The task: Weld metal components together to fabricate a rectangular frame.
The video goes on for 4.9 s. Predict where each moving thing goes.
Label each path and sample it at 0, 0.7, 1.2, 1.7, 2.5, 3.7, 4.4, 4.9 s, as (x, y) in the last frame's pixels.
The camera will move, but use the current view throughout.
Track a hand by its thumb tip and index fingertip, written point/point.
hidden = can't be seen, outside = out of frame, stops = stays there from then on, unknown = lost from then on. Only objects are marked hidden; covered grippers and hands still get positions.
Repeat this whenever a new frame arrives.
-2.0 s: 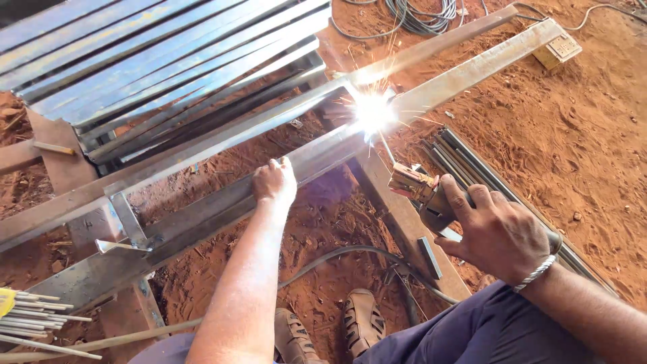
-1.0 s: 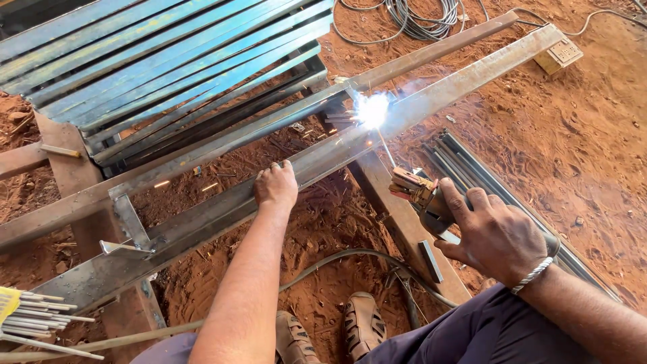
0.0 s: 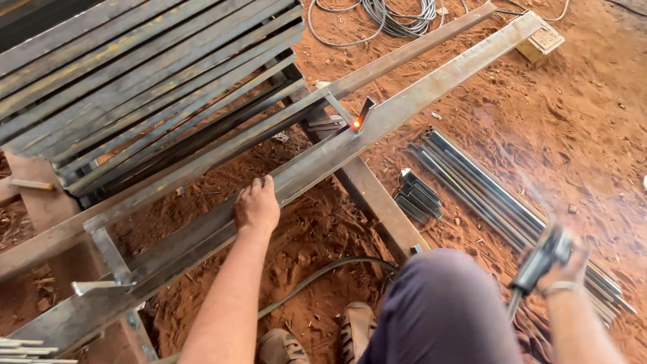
welding electrode holder with rod: (542, 259) hidden hidden hidden hidden (525, 285) (525, 285) hidden
rectangular angle-iron frame: (61, 28) (61, 28) (61, 28) outside outside (241, 199) (239, 208) (245, 207)
left hand: (262, 195)/(264, 174) (251, 206)/(255, 177) (173, 60)/(149, 29) (133, 4)/outside (154, 89)/(82, 105) (45, 262)/(51, 261) (43, 268)/(34, 267) (60, 274)/(41, 272)

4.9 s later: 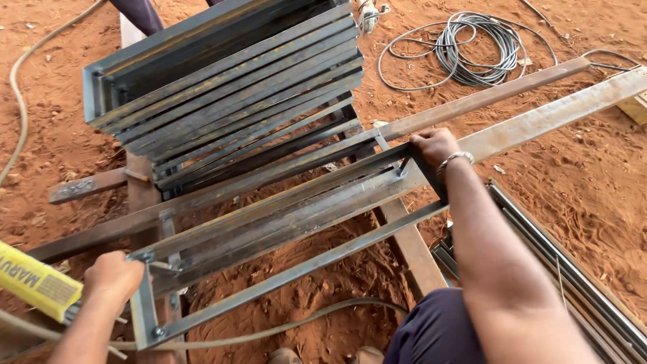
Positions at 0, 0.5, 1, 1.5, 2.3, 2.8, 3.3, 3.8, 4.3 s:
left hand: (141, 269)/(128, 265) (136, 271)/(132, 266) (136, 269)/(131, 266) (138, 269)/(134, 264) (138, 269)/(139, 266) (138, 269)/(139, 264) (138, 270)/(136, 265) (137, 267)/(138, 259) (267, 202)/(248, 223)

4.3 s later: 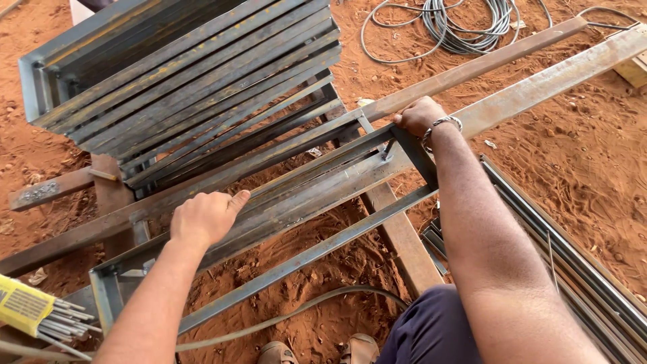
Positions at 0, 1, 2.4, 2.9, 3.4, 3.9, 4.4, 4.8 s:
welding electrode holder with rod: hidden (551, 356) hidden (572, 195) (563, 182) (557, 191) (547, 195) (536, 192)
rectangular angle-iron frame: (271, 235) (272, 224) (285, 219) (296, 200) (290, 198) (279, 190) (269, 202) (264, 201)
left hand: (247, 192)/(229, 214) (239, 184)/(219, 202) (245, 186)/(224, 209) (226, 191)/(205, 221) (208, 193)/(195, 222) (196, 185)/(185, 211) (181, 197)/(170, 226) (169, 199)/(156, 232)
right hand: (394, 119)/(400, 119) (631, 295)/(620, 312) unknown

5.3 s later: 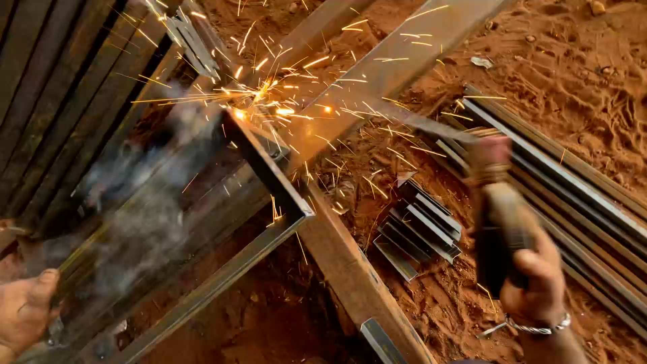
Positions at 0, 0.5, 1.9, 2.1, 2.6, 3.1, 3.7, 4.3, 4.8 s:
welding electrode holder with rod: (499, 217) outside outside outside outside outside outside outside outside
rectangular angle-iron frame: (172, 248) (183, 281) outside outside outside (159, 283) (159, 277) (163, 273) (182, 251)
left hand: (54, 275)/(65, 297) (113, 273)/(106, 299) outside outside outside outside outside outside outside
right hand: (521, 253)/(488, 208) outside outside outside outside (40, 331)/(47, 299) (50, 319)/(69, 305) (59, 308)/(65, 302) (50, 289)/(83, 266)

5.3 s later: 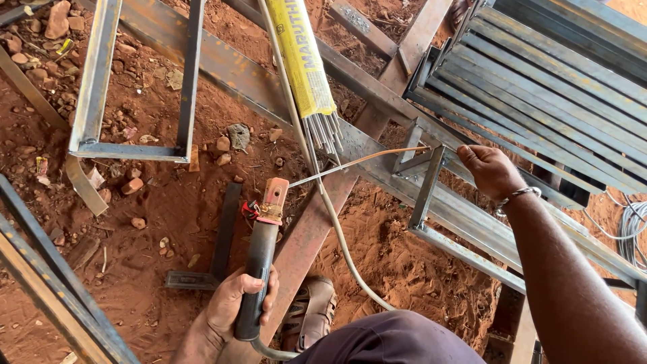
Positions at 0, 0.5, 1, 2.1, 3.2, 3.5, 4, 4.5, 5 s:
welding electrode holder with rod: (261, 255) (262, 256) (261, 256) (265, 252) (266, 254) (265, 253) (248, 250) (247, 249) (255, 249)
right hand: (461, 149)/(459, 150) (459, 150)/(455, 154) (462, 160)/(453, 156) (461, 148)/(462, 158) (463, 160)/(469, 149) (460, 164)/(480, 142) (476, 142)/(484, 141) (485, 152)/(493, 149) (422, 258)/(431, 241)

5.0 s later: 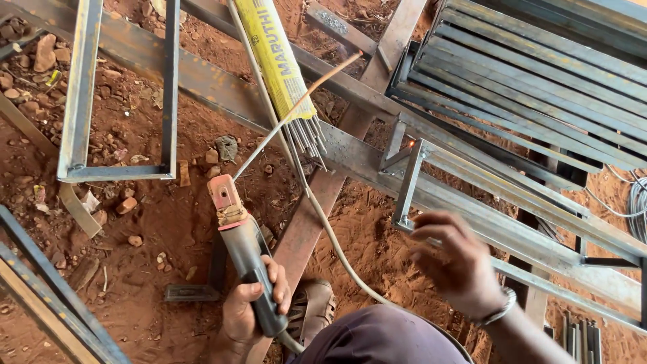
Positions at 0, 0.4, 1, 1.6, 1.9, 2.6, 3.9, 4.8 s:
welding electrode holder with rod: (246, 255) (290, 226) (274, 244) outside outside outside outside outside
left hand: (257, 285)/(271, 272) (316, 261)/(322, 235) (284, 267)/(300, 250) (272, 226)/(284, 214) (242, 201)/(250, 198) (311, 180)/(305, 190) (429, 151)/(427, 150) (422, 144)/(420, 144)
right hand: (407, 251)/(414, 233) (336, 297)/(336, 256) (294, 318)/(299, 249) (574, 280)/(603, 242) outside outside (561, 330)/(572, 327) (554, 323)/(566, 320)

